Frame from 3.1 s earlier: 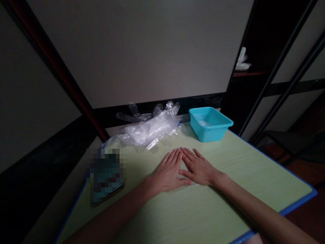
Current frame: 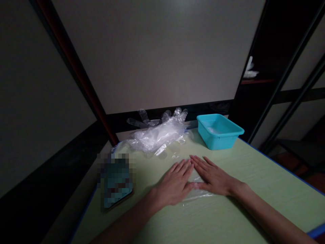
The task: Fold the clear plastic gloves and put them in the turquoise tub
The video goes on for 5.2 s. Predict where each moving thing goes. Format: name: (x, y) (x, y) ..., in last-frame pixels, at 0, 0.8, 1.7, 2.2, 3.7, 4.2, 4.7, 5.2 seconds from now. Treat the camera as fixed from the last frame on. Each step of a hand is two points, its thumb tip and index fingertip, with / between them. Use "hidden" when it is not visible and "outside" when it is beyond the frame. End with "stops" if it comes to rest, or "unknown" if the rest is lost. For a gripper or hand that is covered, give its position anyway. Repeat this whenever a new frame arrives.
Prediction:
left hand: (196, 185)/(195, 166) (187, 189)/(184, 165) (177, 162)/(181, 169) (170, 158)/(171, 167) (174, 158)/(174, 167) (173, 159)/(174, 167) (173, 159)/(174, 167) (169, 157)/(170, 166)

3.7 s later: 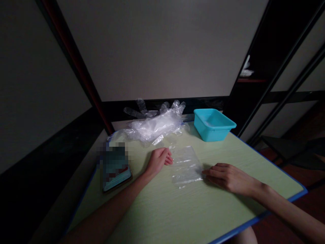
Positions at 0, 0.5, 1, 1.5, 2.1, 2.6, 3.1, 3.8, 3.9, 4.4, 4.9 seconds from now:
clear plastic glove: (186, 167) (185, 166) (185, 166) (184, 166) (182, 158) (180, 153) (179, 154) (183, 160) (183, 159) (178, 156) (178, 155)
left hand: (171, 147)/(171, 155) (171, 147)/(171, 155) (170, 148)/(171, 155) (166, 146)/(167, 154) (165, 148)/(167, 156) (164, 148)/(164, 152) (165, 150)/(164, 152) (176, 161)/(181, 156) (185, 169)/(190, 159) (194, 183)/(196, 160) (195, 183)/(197, 162)
right hand: (210, 179)/(204, 179) (212, 180)/(204, 179) (207, 176)/(200, 175) (203, 169)/(196, 167) (196, 155)/(199, 160) (192, 149)/(192, 148) (194, 150)/(189, 143) (199, 155)/(196, 153) (203, 158)/(198, 158) (203, 161)/(194, 160) (204, 161)/(194, 160)

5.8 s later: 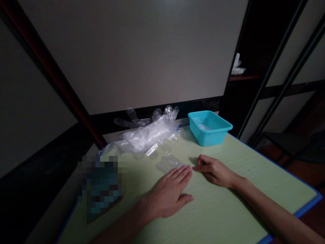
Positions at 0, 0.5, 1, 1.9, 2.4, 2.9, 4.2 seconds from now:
clear plastic glove: (173, 167) (175, 166) (176, 168) (180, 172) stops
right hand: (202, 170)/(192, 171) (206, 168)/(195, 167) (205, 173)/(193, 176) (205, 173)/(195, 178) stops

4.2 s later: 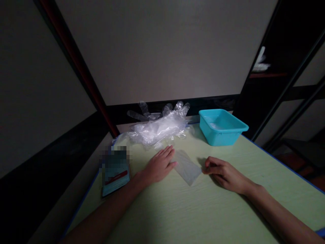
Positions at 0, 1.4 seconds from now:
clear plastic glove: (185, 167) (177, 166)
left hand: (177, 165)/(176, 151) (199, 226)/(206, 184)
right hand: (214, 175)/(203, 178) (189, 156)/(187, 160)

